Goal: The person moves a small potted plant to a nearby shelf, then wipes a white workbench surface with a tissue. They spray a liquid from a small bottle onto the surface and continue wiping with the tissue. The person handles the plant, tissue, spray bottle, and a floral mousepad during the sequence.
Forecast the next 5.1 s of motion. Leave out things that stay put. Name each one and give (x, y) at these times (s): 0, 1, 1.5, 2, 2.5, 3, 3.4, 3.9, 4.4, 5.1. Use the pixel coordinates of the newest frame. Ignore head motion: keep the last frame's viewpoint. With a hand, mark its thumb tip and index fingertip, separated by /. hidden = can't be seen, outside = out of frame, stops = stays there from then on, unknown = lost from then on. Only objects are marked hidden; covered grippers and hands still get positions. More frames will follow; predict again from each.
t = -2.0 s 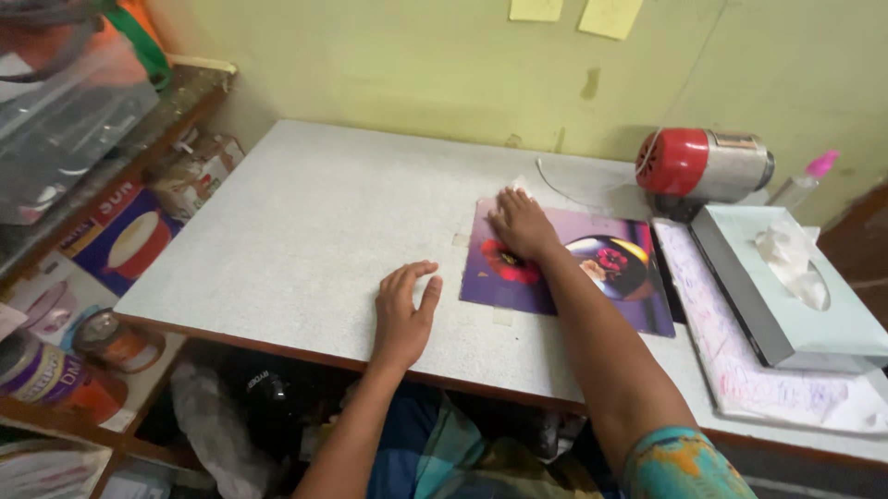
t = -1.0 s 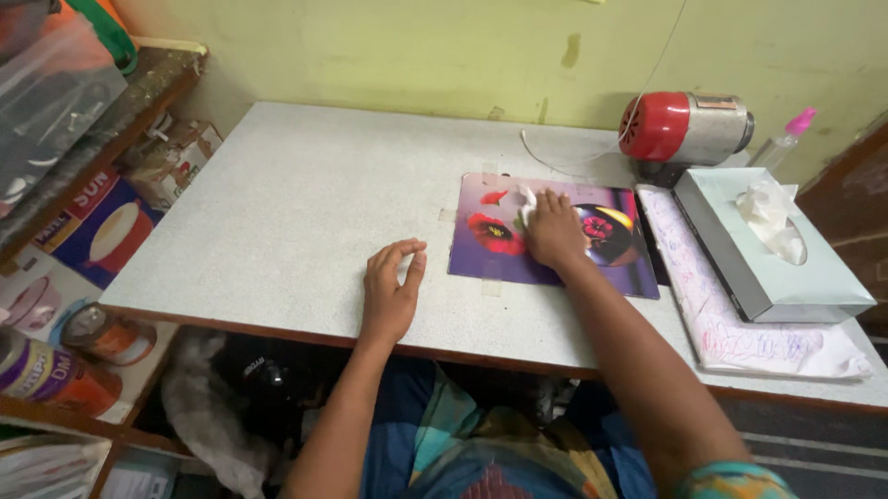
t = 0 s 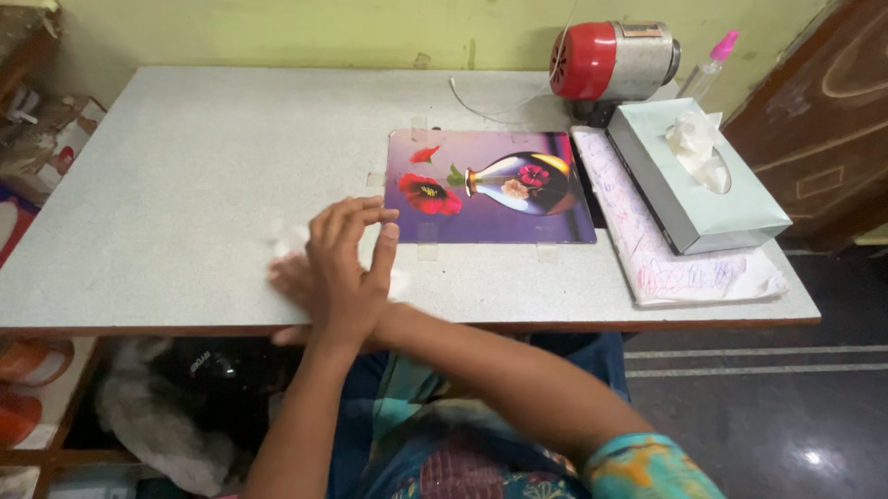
white wiping tissue: (294, 249) (634, 292) (583, 337) (512, 204) (508, 148) (472, 190) (465, 220) (518, 171) (617, 8) (611, 119)
clear spray bottle with pink nozzle: (705, 73) (705, 73) (705, 73) (705, 73) (698, 73) (751, 28) (650, 29) (610, 81) (583, 103) (538, 97)
thin white cord: (483, 115) (483, 115) (483, 115) (483, 115) (483, 115) (483, 115) (483, 115) (483, 115) outside (660, 31)
left hand: (395, 229)/(390, 217) (476, 288)/(464, 242) (536, 306)/(533, 242) (471, 194)/(491, 184) (500, 184)/(482, 144) (439, 184)/(439, 181) (453, 183)/(457, 185) (527, 124)/(516, 101) outside (634, 62)/(651, 30)
right hand: (281, 344)/(273, 275) (539, 297)/(596, 249) (612, 339)/(578, 302) (614, 176)/(613, 160) (684, 75)/(728, 65) (741, 20)/(769, 28) outside (599, 73)/(610, 60) (573, 84)/(587, 86) (534, 112)/(557, 78)

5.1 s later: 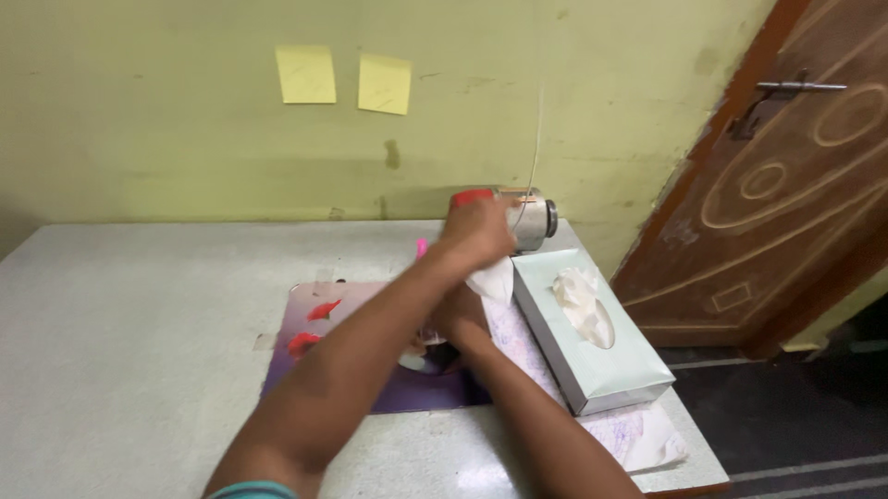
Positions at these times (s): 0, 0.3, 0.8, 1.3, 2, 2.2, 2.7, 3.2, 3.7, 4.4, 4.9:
white wiping tissue: (491, 280) (355, 293) (377, 376) (380, 368) (341, 337) (341, 340) (339, 346) (335, 350) (333, 351) (337, 350) (303, 351)
clear spray bottle with pink nozzle: (423, 261) (424, 293) (408, 279) (380, 269) (426, 247) (428, 246) (404, 254) (363, 239) (353, 241) (388, 261) (344, 261)
thin white cord: (524, 205) (555, 176) stops
left hand: (503, 233)/(516, 205) (365, 238)/(366, 222) (416, 346)/(405, 315) (396, 323)/(398, 299) (349, 294)/(349, 279) (349, 299)/(351, 284) (351, 308)/(350, 288) (348, 314)/(346, 286) (348, 316)/(345, 288) (353, 316)/(350, 289) (321, 331)/(316, 285)
right hand: (414, 279)/(438, 244) (401, 285)/(425, 225) (394, 282)/(423, 237) (375, 280)/(393, 219) (421, 259)/(431, 211) (428, 251)/(434, 213) (402, 257)/(407, 218) (363, 242)/(365, 202) (352, 247)/(348, 208) (387, 273)/(376, 229) (344, 273)/(333, 219)

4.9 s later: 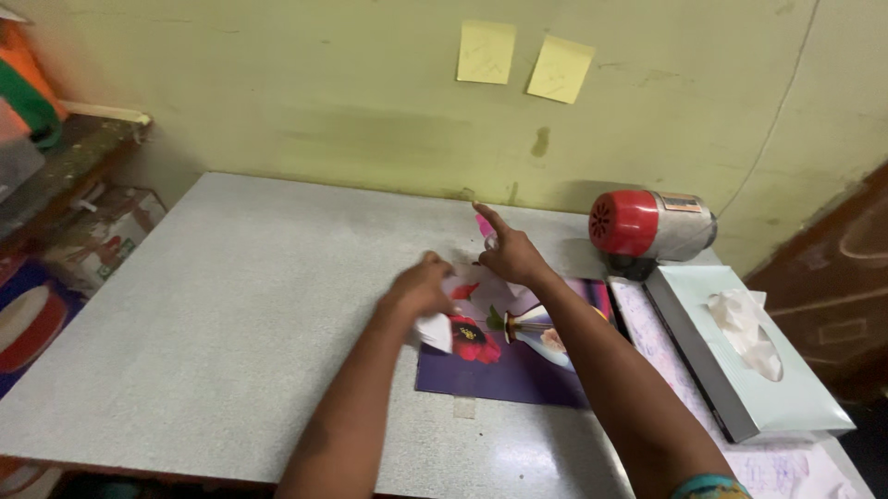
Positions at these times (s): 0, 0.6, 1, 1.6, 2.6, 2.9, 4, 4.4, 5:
white wiping tissue: (434, 331) (345, 310) (348, 302) (346, 301) (344, 301) (348, 302) (369, 269) (415, 257) (557, 220)
clear spray bottle with pink nozzle: (495, 249) (459, 240) (460, 211) (452, 209) (417, 224) (426, 241) (330, 211) (350, 222) (328, 222)
left hand: (456, 315)/(449, 268) (361, 276)/(353, 255) (362, 269)/(352, 248) (353, 267)/(341, 247) (352, 269)/(340, 247) (356, 269)/(343, 247) (360, 225)/(356, 217) (376, 234)/(371, 223) (358, 234)/(346, 222)
right hand: (482, 261)/(478, 204) (446, 249)/(442, 204) (455, 222)/(454, 175) (445, 210)/(437, 170) (412, 235)/(394, 197) (428, 254)/(404, 220) (379, 218)/(388, 221) (431, 248)/(444, 236) (522, 232)/(555, 218)

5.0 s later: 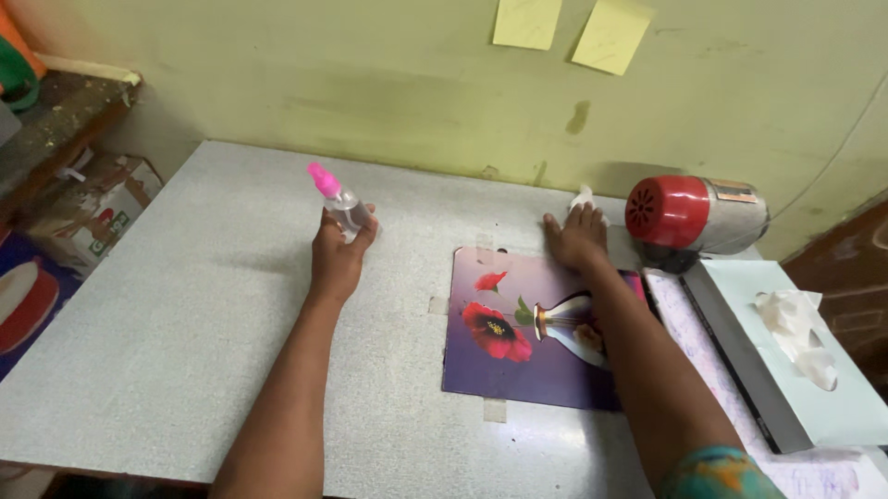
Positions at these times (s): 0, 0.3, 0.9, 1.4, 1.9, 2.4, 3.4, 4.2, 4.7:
white wiping tissue: (584, 204) (560, 183) (459, 178) (423, 194) (439, 191) (458, 220) (498, 227) (490, 203) (508, 183)
clear spray bottle with pink nozzle: (341, 205) (335, 200) (346, 204) (345, 206) (346, 210) (369, 212) (382, 222) (408, 221) (406, 214)
left hand: (376, 219)/(361, 205) (368, 215)/(350, 201) (375, 223)/(351, 210) (375, 226)/(350, 215) (374, 230)/(349, 217) (393, 235)/(368, 224) (404, 244)/(385, 227) (431, 244)/(407, 227) (431, 236)/(402, 222)
right hand: (546, 216)/(580, 201) (514, 189)/(550, 181) (401, 186)/(442, 169) (401, 224)/(407, 215) (443, 212)/(438, 205) (471, 235)/(459, 233) (511, 248)/(499, 247) (496, 219)/(487, 209) (511, 204)/(504, 195)

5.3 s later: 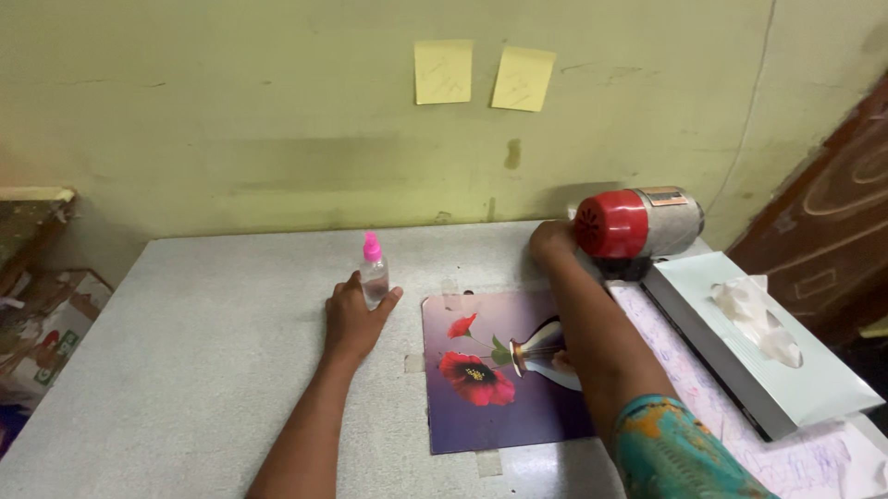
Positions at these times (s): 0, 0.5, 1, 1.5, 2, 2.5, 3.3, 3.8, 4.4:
white wiping tissue: hidden hidden (574, 262) (475, 251) (383, 241) (548, 253) (458, 269) (387, 281) (387, 281)
clear spray bottle with pink nozzle: (373, 272) (375, 274) (381, 282) (375, 281) (365, 273) (352, 280) (294, 306) (294, 295) (299, 294)
left hand: (400, 292)/(371, 280) (401, 294)/(374, 283) (407, 302)/(381, 290) (402, 300)/(378, 288) (394, 293)/(359, 276) (377, 305)/(357, 294) (321, 330)/(311, 314) (296, 314)/(310, 289) (302, 318)/(313, 297)
right hand: (543, 241)/(548, 244) (554, 277)/(561, 273) (546, 266)/(545, 267) (539, 252)/(540, 253) (385, 266)/(384, 256) (543, 275)/(540, 265) (356, 312)/(357, 266) (280, 305)/(275, 239) (274, 301)/(278, 227)

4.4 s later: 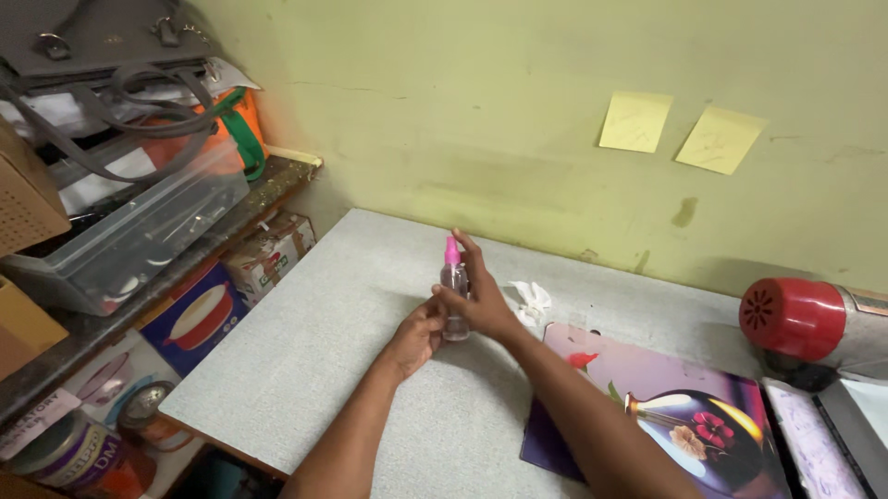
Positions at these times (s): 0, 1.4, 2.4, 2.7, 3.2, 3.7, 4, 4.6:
clear spray bottle with pink nozzle: (454, 288) (387, 209) (464, 233) (490, 253) (453, 259) (341, 250) (325, 252) (312, 292)
left hand: (449, 309)/(460, 295) (382, 297)/(382, 285) (388, 300)/(389, 295) (389, 301)/(389, 296) (389, 301)/(389, 293) (381, 303)/(383, 301) (389, 302)/(388, 305) (300, 419)/(293, 399)
right hand: (437, 287)/(458, 229) (385, 213)/(377, 180) (460, 241)/(450, 210) (487, 264)/(471, 234) (456, 271)/(434, 244) (350, 264)/(321, 234) (331, 266)/(302, 235) (310, 305)/(289, 268)

